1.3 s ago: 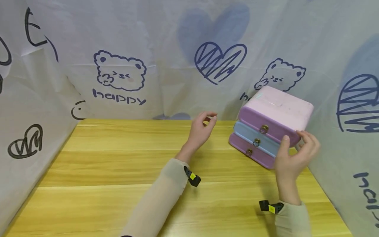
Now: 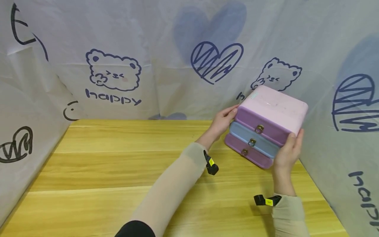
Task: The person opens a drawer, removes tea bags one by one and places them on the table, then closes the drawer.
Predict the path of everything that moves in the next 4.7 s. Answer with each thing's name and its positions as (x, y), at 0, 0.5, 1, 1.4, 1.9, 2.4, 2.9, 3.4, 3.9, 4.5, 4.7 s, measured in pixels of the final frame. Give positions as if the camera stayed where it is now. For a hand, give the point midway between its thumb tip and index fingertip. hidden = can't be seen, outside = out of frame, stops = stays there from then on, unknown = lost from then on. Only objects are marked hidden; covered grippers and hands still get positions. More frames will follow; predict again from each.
pink three-drawer organizer: (266, 124) (253, 125) (231, 124) (211, 123) (189, 120) (180, 116) stops
purple drawer with brass pull: (261, 128) (249, 129) (229, 129) (210, 129) (190, 126) (181, 122) stops
left hand: (234, 108) (221, 110) (200, 114) (181, 116) (159, 118) (150, 115) (150, 115) (149, 114) (149, 115) (183, 125) (185, 125)
right hand: (293, 130) (280, 129) (258, 125) (238, 122) (216, 115) (207, 110) (207, 110) (207, 111) (206, 119) (204, 121) (204, 121)

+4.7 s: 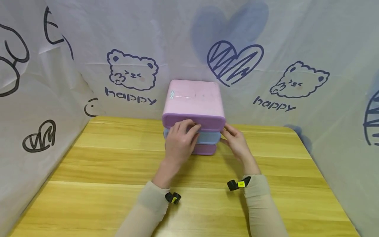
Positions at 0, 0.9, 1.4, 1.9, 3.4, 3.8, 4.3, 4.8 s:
purple drawer with brass pull: (194, 122) (194, 122) (194, 122) (194, 123) (192, 132) (193, 132) (192, 137) (192, 142)
left hand: (198, 128) (195, 127) (194, 127) (195, 128) (194, 143) (195, 145) (195, 153) (196, 161)

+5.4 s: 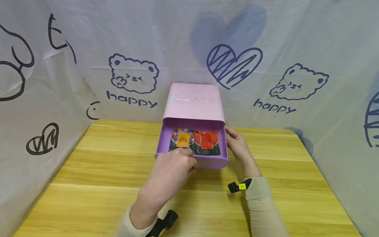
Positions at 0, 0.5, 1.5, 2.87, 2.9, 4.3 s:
left hand: (195, 167) (195, 168) (184, 138) (183, 142) (183, 142) (182, 137)

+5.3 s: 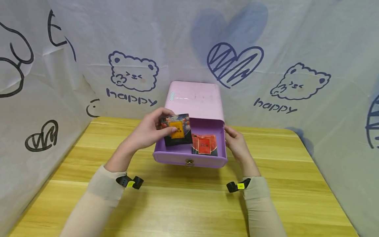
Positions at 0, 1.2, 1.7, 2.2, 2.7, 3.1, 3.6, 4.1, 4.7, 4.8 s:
tea bag with yellow-orange label: (176, 130) (158, 117) (147, 114) (138, 115) (133, 116) (132, 117) (132, 121) (135, 124) (137, 129) (137, 129)
left hand: (175, 123) (156, 113) (146, 111) (138, 108) (133, 110) (132, 113) (132, 117) (134, 119) (135, 125) (135, 125)

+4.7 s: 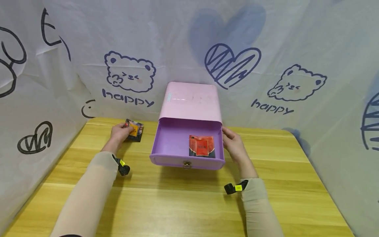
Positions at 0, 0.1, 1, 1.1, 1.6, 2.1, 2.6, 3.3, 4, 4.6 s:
left hand: (132, 126) (132, 126) (134, 126) (134, 126) (136, 128) (133, 126) (134, 121) (143, 118) (148, 121) (167, 128)

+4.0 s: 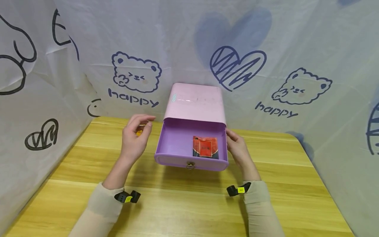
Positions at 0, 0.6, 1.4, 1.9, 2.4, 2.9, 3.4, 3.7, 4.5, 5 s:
red and black tea bag: (205, 147) (205, 147) (205, 147) (206, 148) (207, 148) (206, 147) (206, 145) (204, 142) (195, 139) (189, 136)
left hand: (153, 121) (172, 128) (198, 144) (204, 149) (203, 151) (204, 152) (203, 148) (202, 146) (194, 140) (188, 137)

